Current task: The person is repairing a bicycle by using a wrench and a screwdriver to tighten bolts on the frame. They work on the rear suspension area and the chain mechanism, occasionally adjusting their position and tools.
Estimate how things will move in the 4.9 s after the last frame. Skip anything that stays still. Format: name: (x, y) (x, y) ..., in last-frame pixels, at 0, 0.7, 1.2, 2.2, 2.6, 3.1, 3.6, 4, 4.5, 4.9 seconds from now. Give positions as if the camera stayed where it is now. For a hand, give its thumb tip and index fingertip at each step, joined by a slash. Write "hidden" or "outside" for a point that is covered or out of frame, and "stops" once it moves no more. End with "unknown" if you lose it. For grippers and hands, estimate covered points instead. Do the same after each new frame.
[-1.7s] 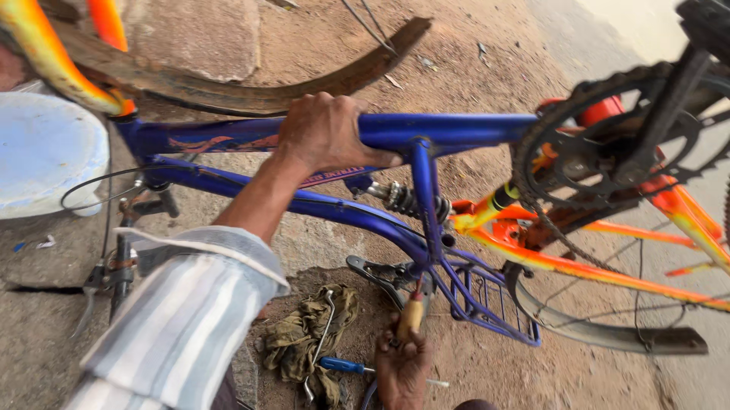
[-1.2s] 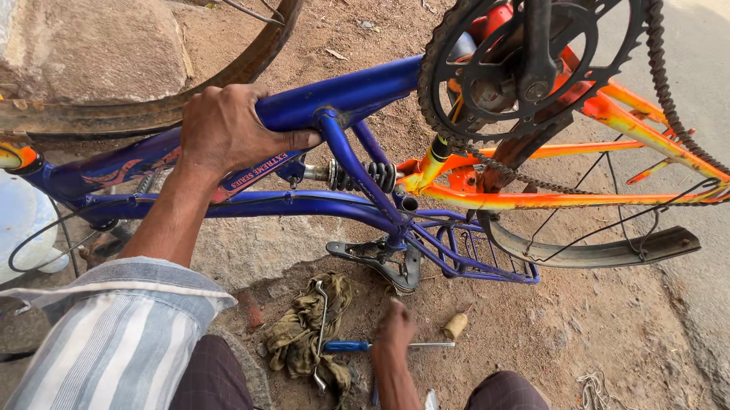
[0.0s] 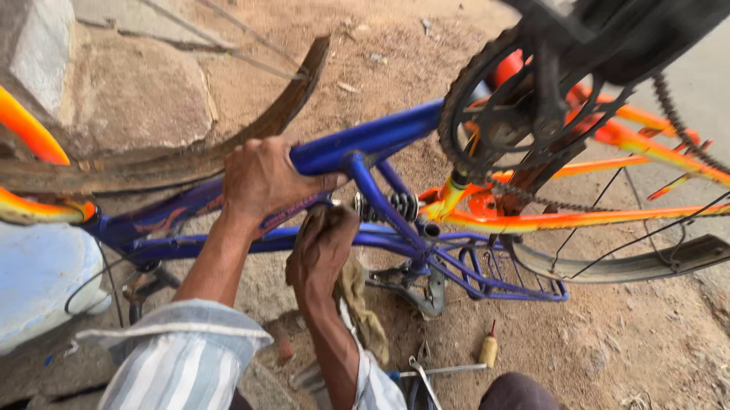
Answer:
dirty olive rag: (356, 298) (310, 340) (295, 361) stops
small metal nut: hidden hidden hidden (325, 225) (323, 228) (324, 222) (324, 221) (333, 237) (330, 237) (321, 225)
left hand: (343, 185)/(297, 162) (345, 184)/(303, 161) (344, 178)/(298, 140) (322, 235)/(278, 147) (319, 235)/(279, 149) (324, 227)/(278, 148) (321, 224)/(277, 149) (313, 215)/(276, 147) (302, 204)/(276, 148) (303, 207)/(274, 149)
right hand: (323, 210)/(334, 209) (339, 336)/(337, 332) (343, 298)/(336, 285) (336, 225)/(332, 225) (331, 232)/(333, 228) (330, 228)/(334, 224) (337, 224)/(337, 226) (341, 238)/(335, 226) (333, 244)/(339, 233) (317, 230)/(327, 232)

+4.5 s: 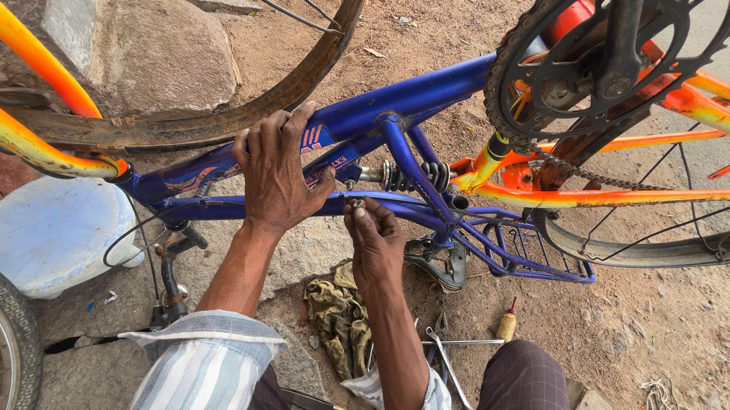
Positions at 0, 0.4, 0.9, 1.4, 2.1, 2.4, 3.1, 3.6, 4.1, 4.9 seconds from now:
blue and orange bicycle frame: (388, 121) (388, 121) (389, 122) (390, 122) (386, 124) (387, 124) (391, 122) (384, 117) (372, 123) (393, 119)
long offset ring wrench: (378, 322) (378, 322) (378, 322) (378, 322) (378, 322) (378, 322) (378, 322) (378, 322) (399, 327) (410, 253)
small metal nut: (357, 204) (349, 191) stops
left hand: (331, 168)/(308, 108) (332, 171)/(306, 108) (331, 171)/(307, 106) (328, 173)/(306, 105) (329, 173)/(304, 104) (330, 174)/(305, 106) (333, 170)/(303, 106) (322, 171)/(303, 118) (327, 172)/(305, 120) (321, 217)/(302, 166)
right hand: (360, 211)/(365, 200) (344, 196)/(354, 198) (358, 188)/(341, 209) (338, 206)/(355, 195) (346, 180)/(348, 193) (348, 186)/(350, 197) (342, 181)/(352, 190) (387, 342)/(381, 339) (377, 318)/(386, 312) (398, 223)/(405, 229)

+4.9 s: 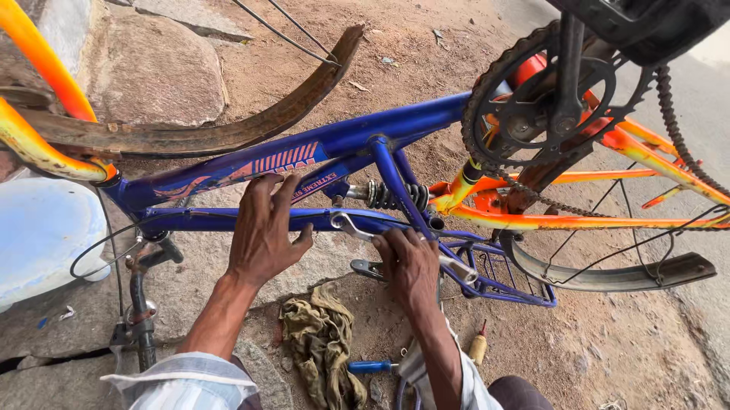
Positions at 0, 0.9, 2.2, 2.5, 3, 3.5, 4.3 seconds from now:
long offset ring wrench: (401, 247) (312, 223) (290, 235) (394, 231) (398, 193) (366, 213) (314, 269)
left hand: (306, 232)/(293, 181) (334, 201)/(282, 134) (325, 193)/(278, 133) (324, 195)/(278, 135) (330, 211)/(279, 135) (324, 193)/(278, 135) (314, 193)/(276, 135)
right hand: (380, 239)/(385, 245) (334, 233)/(320, 233) (322, 251)/(296, 263) (380, 242)/(395, 250) (356, 212)/(376, 200) (362, 226)/(378, 230) (323, 274)/(310, 275)

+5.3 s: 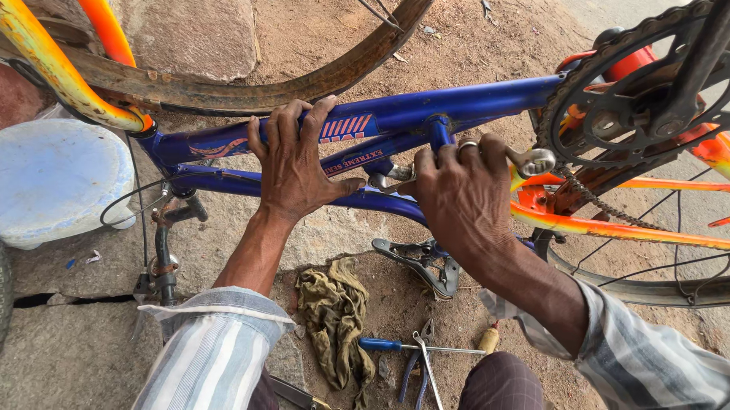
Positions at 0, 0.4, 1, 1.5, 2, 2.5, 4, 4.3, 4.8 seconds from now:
long offset ring wrench: (459, 173) (463, 208) (390, 259) (469, 183) (442, 171) (471, 185) (468, 197) (468, 196) (405, 236)
left hand: (374, 189)/(330, 103) (365, 176)/(329, 103) (352, 169)/(324, 101) (354, 167)/(326, 100) (351, 174)/(328, 103) (352, 174)/(327, 101) (350, 168)/(326, 102) (347, 165)/(324, 100) (348, 155)/(324, 106)
right hand: (408, 177)/(434, 165) (439, 211)/(469, 214) (384, 249)/(389, 268) (414, 192)/(449, 175) (411, 172)/(426, 169) (438, 188)/(477, 178) (432, 196)/(468, 188) (461, 197)/(513, 198) (410, 242)/(412, 253)

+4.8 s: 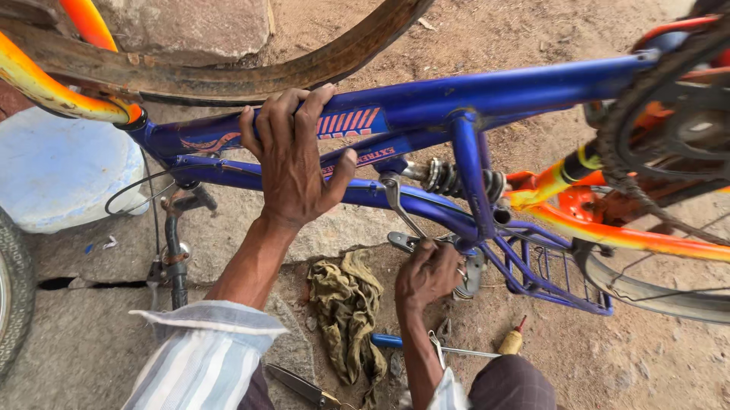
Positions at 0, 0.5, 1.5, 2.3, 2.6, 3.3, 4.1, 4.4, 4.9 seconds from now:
blue and orange bicycle frame: (462, 120) (454, 115) (459, 111) (469, 111) (468, 111) (465, 102) (474, 104) stops
long offset ring wrench: (422, 233) (462, 236) (473, 208) (456, 214) (457, 212) (439, 238) (473, 197) (461, 205) (465, 208)
left hand: (353, 154)/(325, 96) (345, 163)/(323, 90) (355, 157)/(324, 88) (378, 135)/(329, 86) stops
right hand: (428, 242)/(429, 252) (473, 250)/(500, 248) (493, 231)/(527, 244) (490, 230)/(487, 240) (514, 221)/(499, 236) (449, 243)/(450, 246) (496, 211)/(529, 226) (483, 221)/(501, 232) (499, 226)/(519, 257)

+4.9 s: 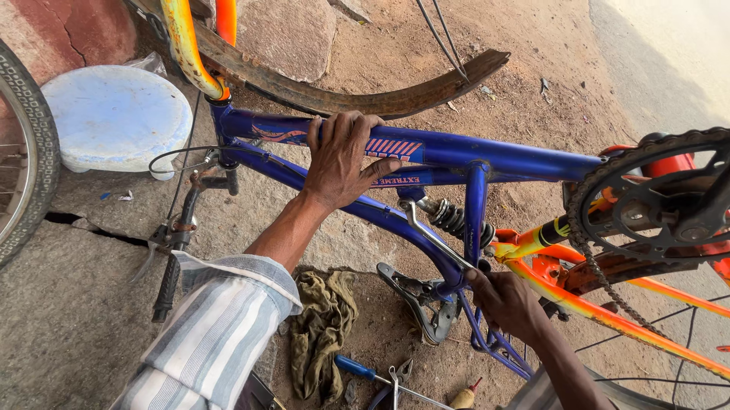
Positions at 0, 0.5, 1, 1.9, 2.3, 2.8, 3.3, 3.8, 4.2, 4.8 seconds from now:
blue and orange bicycle frame: (478, 170) (480, 169) (483, 171) (478, 167) (475, 166) (475, 168) (477, 171) (481, 172) (477, 167) (447, 160)
long offset ring wrench: (451, 254) (456, 255) (452, 260) (421, 285) (434, 260) (422, 262) (418, 264) (424, 270) (408, 259) (449, 326)
left hand: (401, 167)/(378, 124) (402, 167)/(379, 123) (406, 167)/(384, 123) (396, 164)/(377, 122) (397, 164)/(377, 124) (395, 164)/(375, 124) (395, 166)/(377, 126) (403, 163)/(379, 121) (396, 162)/(377, 121) (378, 163)/(362, 119)
right hand: (476, 274)/(486, 308) (475, 276)/(477, 288) (484, 274)/(472, 299) (432, 312)/(429, 335) (452, 281)/(447, 298) (430, 281)/(423, 305) (408, 278)/(420, 302) (419, 278)/(427, 303) (391, 262)/(397, 273) (451, 340)/(450, 321)

